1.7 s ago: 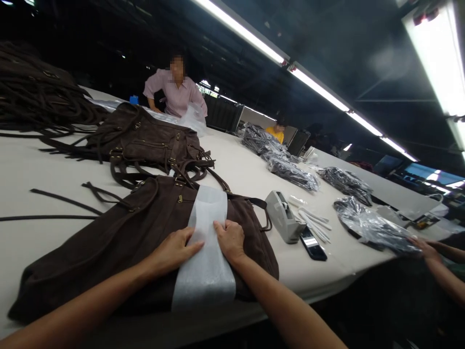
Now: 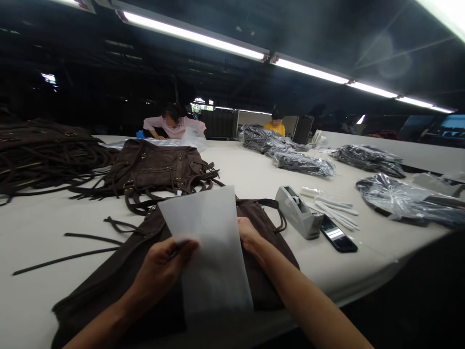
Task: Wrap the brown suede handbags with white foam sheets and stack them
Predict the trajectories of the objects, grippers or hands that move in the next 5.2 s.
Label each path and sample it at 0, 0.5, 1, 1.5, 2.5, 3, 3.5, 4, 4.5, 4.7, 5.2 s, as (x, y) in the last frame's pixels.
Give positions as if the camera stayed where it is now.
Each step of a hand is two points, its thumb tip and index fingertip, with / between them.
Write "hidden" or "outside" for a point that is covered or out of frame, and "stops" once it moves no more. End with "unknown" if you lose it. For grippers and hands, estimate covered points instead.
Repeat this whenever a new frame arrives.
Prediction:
brown suede handbag: (178, 271) (178, 271) (178, 271) (178, 271) (184, 262) (187, 249) (209, 237) (207, 239) (190, 248) (186, 256) (177, 261)
white foam sheet: (212, 254) (220, 256) (218, 249) (217, 258) (217, 263) (221, 257) (222, 238) (222, 241) (219, 250) stops
piece of clear tape: hidden hidden hidden hidden hidden hidden hidden (310, 200) (319, 223) (315, 220) (215, 209)
left hand: (199, 243)/(197, 248) (221, 229)/(200, 246) (211, 231)/(204, 247) (210, 228)/(204, 241) (209, 230)/(205, 226) (225, 265)/(223, 230) (224, 258)/(230, 237) (223, 260)/(231, 237) (224, 267)/(230, 237) stops

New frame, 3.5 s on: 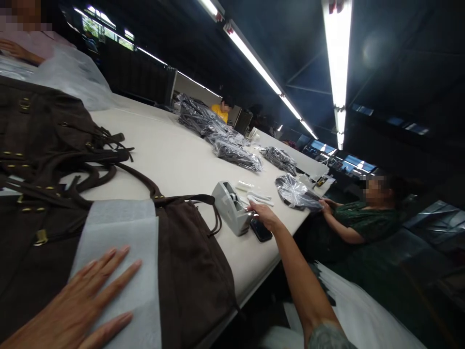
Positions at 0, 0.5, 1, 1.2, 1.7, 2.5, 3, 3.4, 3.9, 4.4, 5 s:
brown suede handbag: (94, 271) (88, 277) (31, 313) (11, 340) outside outside (90, 274) (93, 276) (83, 284) (9, 328) outside
white foam sheet: (122, 271) (122, 276) (113, 297) (107, 303) (105, 299) (110, 302) (122, 279) (120, 276) (118, 288) (111, 310) (107, 317)
piece of clear tape: hidden (247, 203) (250, 222) (249, 222) (114, 222) (119, 224) (119, 221) stops
piece of clear tape: hidden hidden hidden hidden hidden hidden hidden (243, 207) (252, 214) (244, 225) (131, 226)
left hand: (124, 301)/(140, 267) (123, 304)/(141, 266) (121, 322)/(139, 266) (123, 321)/(139, 267) (120, 325)/(135, 266) (119, 326)/(135, 267) (129, 306)/(139, 267) (123, 301)/(135, 268) (122, 310)/(141, 267) (125, 319)/(140, 268) (122, 323)/(137, 269)
right hand: (250, 200)/(248, 209) (254, 200)/(253, 205) (255, 226)/(256, 233) (250, 225)/(251, 226) (112, 215)/(115, 217) (118, 249)/(132, 218) (249, 200)/(250, 207) (243, 206)/(245, 210) (255, 216)/(256, 221) (243, 221)/(243, 222) (134, 217)/(132, 221)

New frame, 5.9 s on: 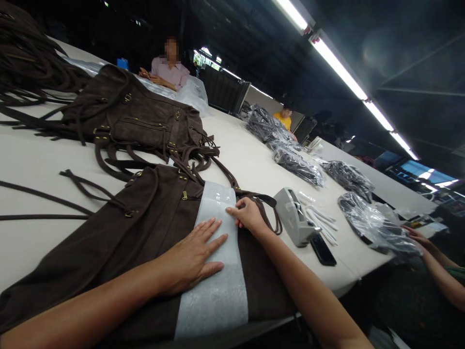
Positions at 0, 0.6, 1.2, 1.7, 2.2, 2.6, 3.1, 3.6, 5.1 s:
brown suede handbag: (167, 250) (199, 229) (203, 228) (193, 231) (171, 257) (174, 256) (170, 255) (167, 251) (185, 194)
white foam sheet: (215, 260) (214, 238) (214, 236) (214, 243) (216, 260) (217, 259) (216, 257) (216, 257) (215, 158)
piece of clear tape: hidden (314, 217) (327, 217) (315, 237) (216, 198) (205, 199) (205, 199) (208, 199) hidden
left hand: (223, 266)/(228, 236) (213, 258)/(225, 236) (213, 256)/(227, 235) (216, 263)/(228, 236) (224, 268)/(229, 236) (224, 269)/(228, 235) (224, 270)/(228, 236) (222, 267)/(231, 237) (222, 142)/(204, 145)
right hand: (226, 210)/(235, 207) (315, 210)/(312, 217) (330, 218)/(327, 223) (318, 241)/(316, 247) (216, 192)/(217, 195) (206, 196)/(208, 194) (203, 197)/(211, 198) (213, 237)/(216, 208) outside/(431, 133)

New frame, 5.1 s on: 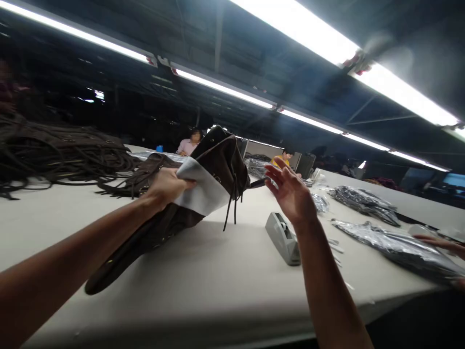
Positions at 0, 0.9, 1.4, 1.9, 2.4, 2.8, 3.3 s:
brown suede handbag: (182, 204) (182, 253) (182, 257) (185, 257) (195, 258) (200, 269) (199, 262)
white foam sheet: (200, 189) (166, 245) (168, 249) (171, 247) (188, 250) (195, 262) (193, 253)
left hand: (195, 179)/(191, 182) (144, 281)/(151, 289) (149, 284)/(150, 268) (153, 293)/(166, 271) (176, 280)/(186, 271) unknown
right hand: (282, 168)/(273, 160) (235, 237)/(231, 233) (213, 222)/(206, 210) (219, 216)/(215, 216) (227, 217)/(224, 216) (235, 218)/(230, 219) (223, 208)/(223, 205)

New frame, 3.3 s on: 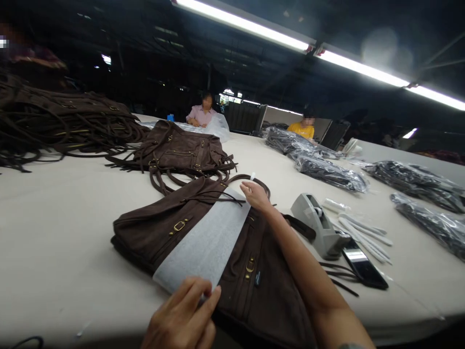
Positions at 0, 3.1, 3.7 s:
brown suede handbag: (214, 252) (197, 235) (176, 216)
left hand: (207, 301)/(226, 292) (138, 217)/(136, 225) (131, 223)/(131, 227)
right hand: (241, 186)/(241, 183) (238, 211)/(238, 206) (170, 200)/(170, 195)

